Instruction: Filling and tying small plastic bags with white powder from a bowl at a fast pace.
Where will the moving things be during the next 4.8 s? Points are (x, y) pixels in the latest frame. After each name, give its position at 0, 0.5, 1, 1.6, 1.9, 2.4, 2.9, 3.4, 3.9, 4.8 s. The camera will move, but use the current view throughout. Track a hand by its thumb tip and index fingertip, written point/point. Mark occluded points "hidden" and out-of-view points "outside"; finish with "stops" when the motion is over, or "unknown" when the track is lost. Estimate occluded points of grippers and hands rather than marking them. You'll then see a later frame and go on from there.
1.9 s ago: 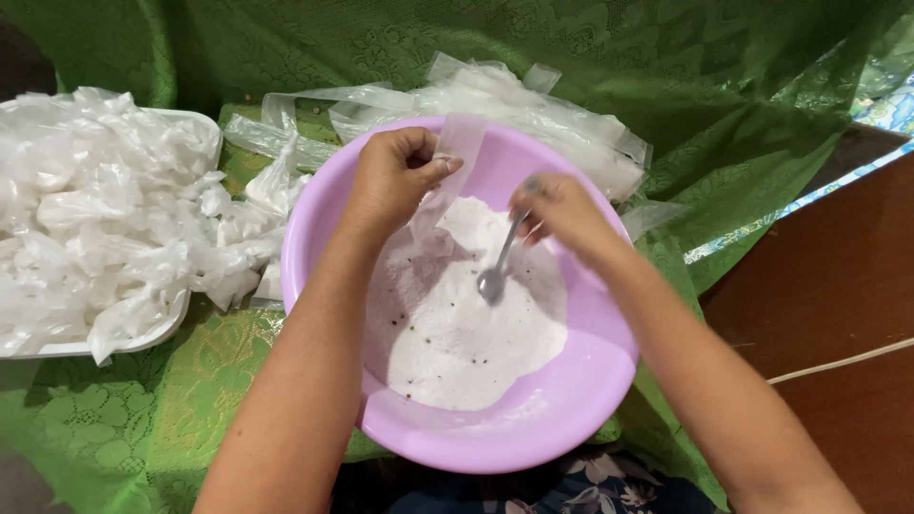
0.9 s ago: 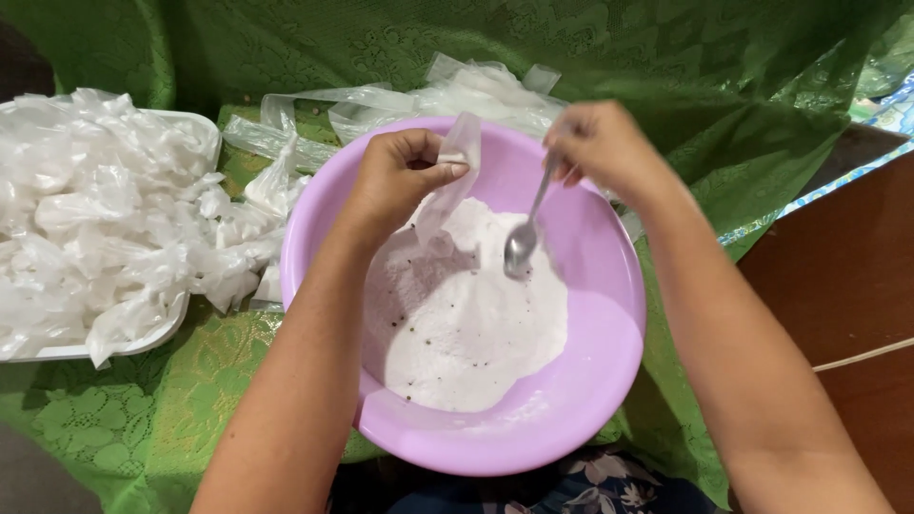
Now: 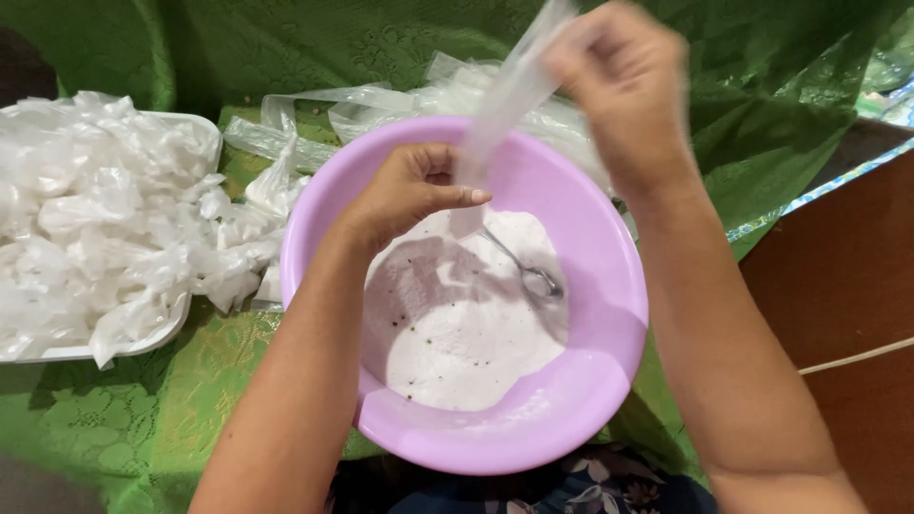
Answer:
narrow clear plastic bag: (503, 109) (464, 144) (510, 123) (486, 180) (440, 178) (450, 181) (457, 181) (457, 166) (445, 176) (462, 172)
left hand: (485, 202)/(487, 178) (482, 177)/(491, 172) (474, 159)/(474, 188) (481, 199)/(462, 210) (416, 163)/(404, 157) (460, 161)/(459, 172) (456, 169)/(461, 157) (458, 161)/(457, 158) (452, 167)/(453, 180) (442, 195)/(441, 174)
right hand: (543, 57)/(554, 68) (481, 110)/(492, 120) (578, 60)/(583, 70) (529, 134)/(520, 158) (467, 191)/(478, 195) (477, 171)/(479, 187) (501, 138)/(492, 148) (465, 177)/(462, 178) (457, 183)/(455, 182) (494, 171)/(485, 174)

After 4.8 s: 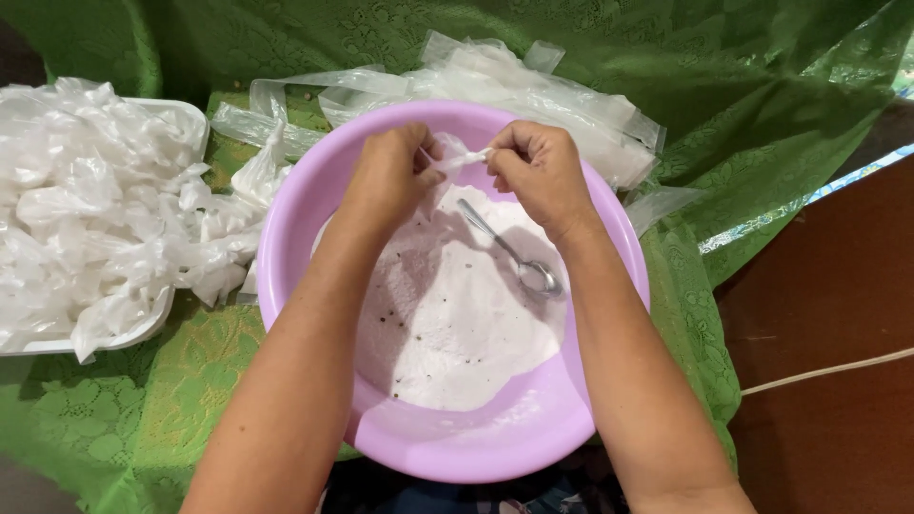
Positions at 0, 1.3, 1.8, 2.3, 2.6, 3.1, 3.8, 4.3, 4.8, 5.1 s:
narrow clear plastic bag: hidden hidden (477, 52) (445, 143) (442, 210) (421, 154) (411, 141) (440, 142) (425, 164) (415, 195)
empty clear plastic bag: hidden hidden hidden (469, 116) (460, 144) (565, 22) hidden hidden hidden hidden
left hand: (437, 184)/(436, 161) (459, 86)/(468, 76) (484, 47)/(475, 47) (481, 69)/(474, 82) (475, 125)/(481, 120) (409, 144)/(406, 108) (390, 111)/(383, 52) (452, 169)/(450, 151) (381, 113)/(425, 143) (300, 87)/(367, 111)
right hand: (489, 159)/(479, 162) (471, 229)/(468, 219) (471, 227)/(463, 206) (468, 153)/(461, 149) (464, 149)/(467, 159) (579, 28)/(581, 43) (428, 78)/(411, 67) (457, 98)/(464, 109) (464, 153)/(461, 154) (438, 208)/(437, 207)

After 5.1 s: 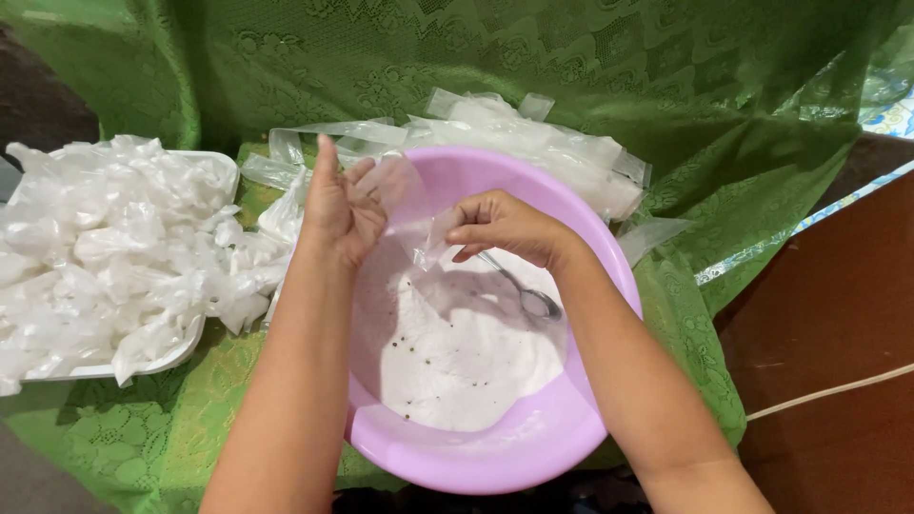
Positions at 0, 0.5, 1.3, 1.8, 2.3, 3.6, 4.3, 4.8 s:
metal spoon: (516, 283) (516, 283) (516, 283) (509, 244) (480, 213) (481, 123) (509, 243) (483, 200)
narrow clear plastic bag: (423, 228) (435, 220) (396, 215) (396, 211) (404, 194) (433, 200) (422, 199) (435, 198)
left hand: (324, 139)/(380, 157) (414, 160)/(421, 197) (418, 180)/(403, 163) (418, 192)/(414, 148) (425, 198)/(417, 166) (449, 202)/(438, 142) (431, 180)/(422, 123) (448, 174)/(439, 166)
right hand: (444, 240)/(443, 239) (446, 213)/(450, 210) (480, 240)/(474, 233) (494, 215)/(496, 210) (503, 161)/(496, 170) (522, 46)/(510, 64) (453, 169)/(448, 157) (461, 153)/(462, 160)

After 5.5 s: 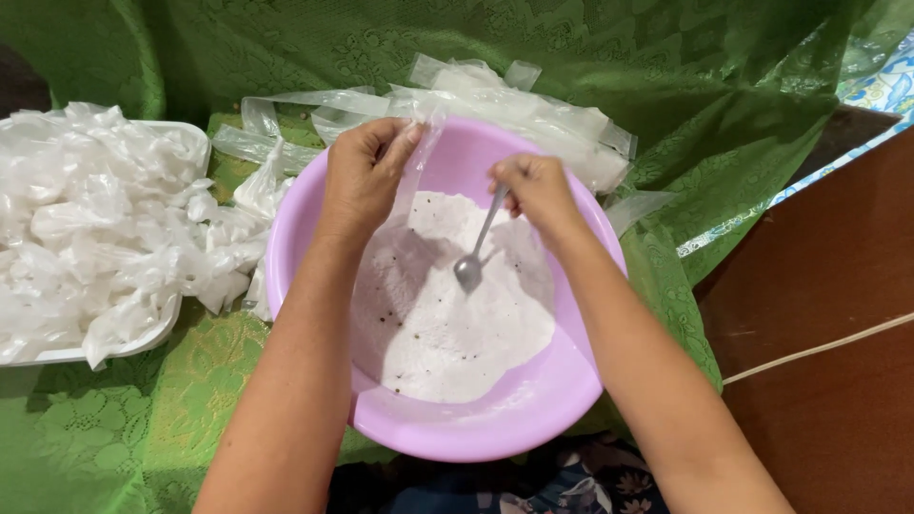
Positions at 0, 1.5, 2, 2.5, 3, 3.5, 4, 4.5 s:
metal spoon: (483, 236) (513, 86) (522, 95) (517, 83) (489, 196) (476, 174) (480, 229) (556, 133)
narrow clear plastic bag: (414, 160) (421, 199) (425, 194) (425, 194) (417, 176) (426, 171) (423, 168) (440, 182)
left hand: (419, 135)/(425, 133) (447, 171)/(448, 130) (441, 165)/(433, 114) (444, 167)/(440, 122) (424, 145)/(411, 95) (432, 150)/(418, 107) (430, 152)/(415, 147) (453, 174)/(432, 166)
right hand: (503, 167)/(494, 173) outside/(573, 10) outside/(554, 13) outside/(585, 13) (456, 141)/(443, 127) (448, 105)/(439, 116) (499, 167)/(488, 175) (619, 60)/(602, 70)

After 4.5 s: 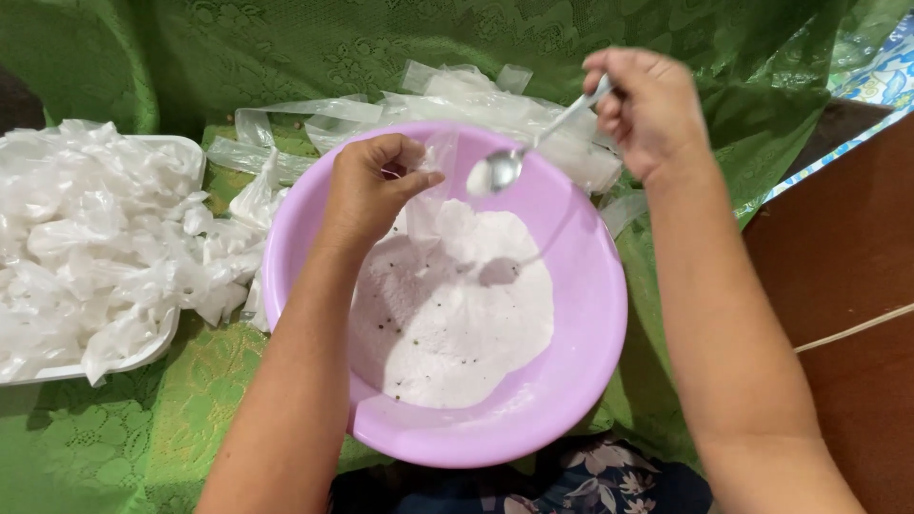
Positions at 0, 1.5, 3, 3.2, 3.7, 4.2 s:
metal spoon: (543, 134) (516, 226) (509, 66) (539, 102) (475, 195) (472, 186)
left hand: (442, 178)/(421, 170) (446, 172)/(442, 154) (426, 160)/(425, 151) (416, 149)/(414, 138) (423, 143)/(424, 141) (441, 152)/(425, 128)
right hand: (602, 60)/(586, 70) (532, 154)/(526, 171) outside outside/(566, 11) (458, 130)/(445, 134) (459, 123)/(454, 127)

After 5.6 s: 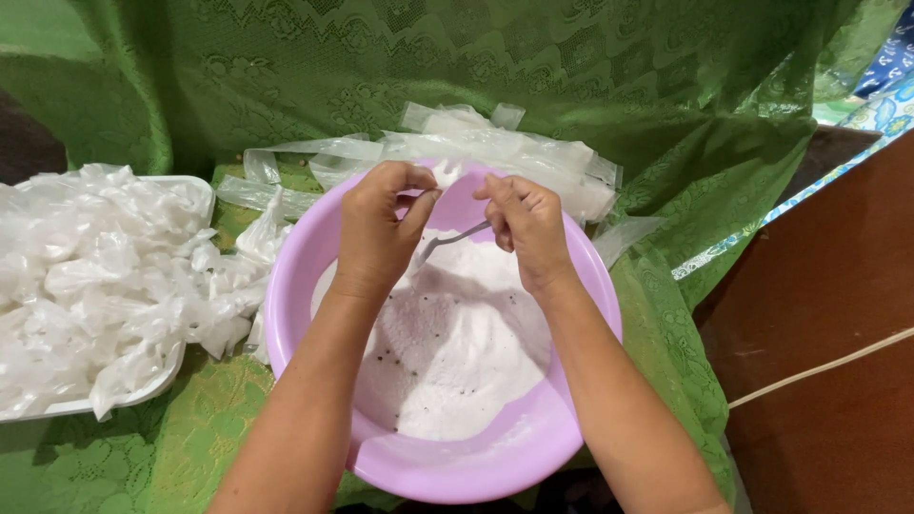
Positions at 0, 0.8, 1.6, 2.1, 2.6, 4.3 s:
metal spoon: (457, 237) (457, 247) (495, 205) (474, 203) (473, 253) hidden
narrow clear plastic bag: (433, 203) (445, 223) (439, 214) (423, 224) (387, 199) (411, 210)
left hand: (437, 192)/(431, 186) (451, 191)/(452, 193) (464, 186)/(441, 130) (431, 206)/(436, 216) (400, 178)/(407, 198) (426, 205)/(429, 207)
right hand: (488, 177)/(475, 193) (462, 195)/(461, 205) (479, 137)/(490, 152) (483, 145)/(488, 157) (470, 210)/(464, 218) unknown

